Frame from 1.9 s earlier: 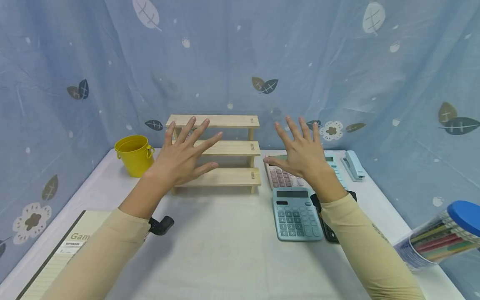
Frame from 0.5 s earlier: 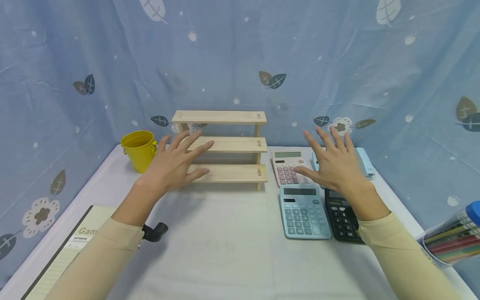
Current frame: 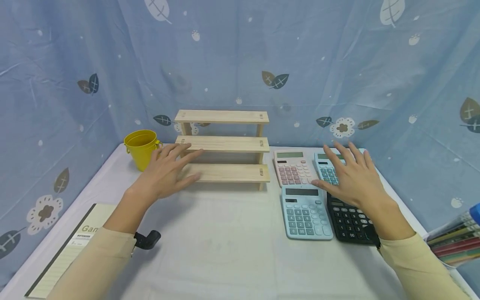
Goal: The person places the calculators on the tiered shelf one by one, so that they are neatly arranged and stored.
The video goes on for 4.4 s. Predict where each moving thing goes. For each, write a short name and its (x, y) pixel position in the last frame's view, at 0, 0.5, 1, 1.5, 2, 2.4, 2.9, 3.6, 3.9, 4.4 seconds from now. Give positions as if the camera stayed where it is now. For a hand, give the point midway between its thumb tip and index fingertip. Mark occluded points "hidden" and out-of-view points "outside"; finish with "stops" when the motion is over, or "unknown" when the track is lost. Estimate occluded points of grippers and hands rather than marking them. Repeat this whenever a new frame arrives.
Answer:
black calculator: (352, 218) (352, 218) (352, 218) (352, 218) (352, 218) (355, 215) (355, 199) (334, 175) (321, 159) (296, 143)
left hand: (201, 164) (194, 167) (188, 171) (184, 174) (181, 170) stops
right hand: (321, 165) (333, 174) (339, 186) (347, 197) (346, 201) (350, 206) (357, 192) (337, 167) (322, 153) (299, 135)

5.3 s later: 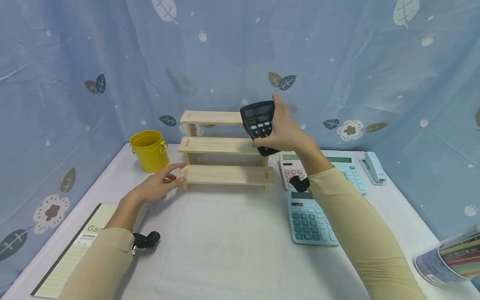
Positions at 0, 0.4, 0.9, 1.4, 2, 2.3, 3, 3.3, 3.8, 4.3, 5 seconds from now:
black calculator: (262, 127) (243, 125) (230, 119) (224, 116) (218, 115) (212, 113) stops
right hand: (264, 118) (245, 116) (230, 112) (220, 116) (217, 119) (213, 118) (212, 117) (217, 114) (235, 120) (259, 133) (278, 153)

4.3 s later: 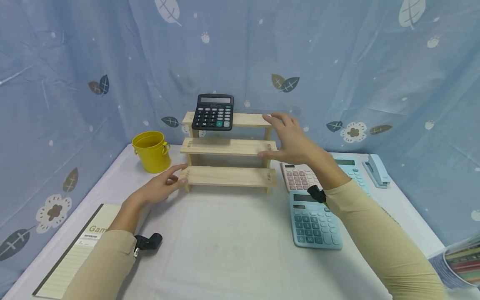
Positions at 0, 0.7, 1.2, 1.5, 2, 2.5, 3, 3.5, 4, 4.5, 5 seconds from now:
light blue calculator: (314, 220) (314, 220) (314, 220) (314, 220) (314, 220) (314, 220) (321, 219) (320, 217) (318, 205) (312, 187) (306, 172)
right hand: (262, 135) (281, 155) (292, 172) (298, 181) (301, 194) (299, 198) (305, 203) (313, 205) (314, 193) (310, 175) (305, 160)

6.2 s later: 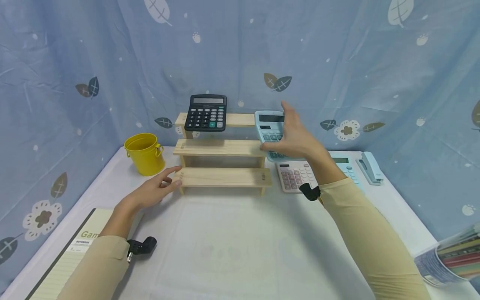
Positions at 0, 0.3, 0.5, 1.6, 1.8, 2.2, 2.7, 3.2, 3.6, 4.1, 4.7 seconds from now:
light blue calculator: (275, 135) (268, 135) (266, 129) (255, 117) (252, 115) (247, 113) stops
right hand: (273, 123) (266, 123) (263, 118) (250, 112) (251, 112) (246, 114) (244, 115) (257, 117) (274, 125) (298, 137) (316, 148)

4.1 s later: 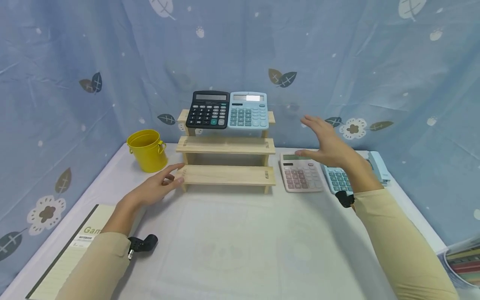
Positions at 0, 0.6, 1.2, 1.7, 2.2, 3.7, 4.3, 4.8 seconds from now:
light blue calculator: (340, 178) (340, 178) (340, 178) (340, 178) (346, 176) (340, 166) (326, 165) (315, 166)
right hand: (301, 136) (320, 148) (330, 156) (333, 162) (336, 167) (340, 159) (329, 158) (319, 159)

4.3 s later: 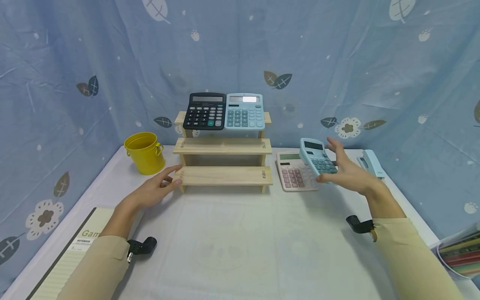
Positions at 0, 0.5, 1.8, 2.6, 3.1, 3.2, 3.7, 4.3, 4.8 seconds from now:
light blue calculator: (319, 160) (309, 160) (274, 162) (251, 156) (242, 150) (241, 150) (234, 149) (219, 147) (208, 144)
right hand: (324, 157) (315, 158) (284, 156) (256, 151) (243, 145) (241, 145) (232, 144) (226, 146) (215, 142)

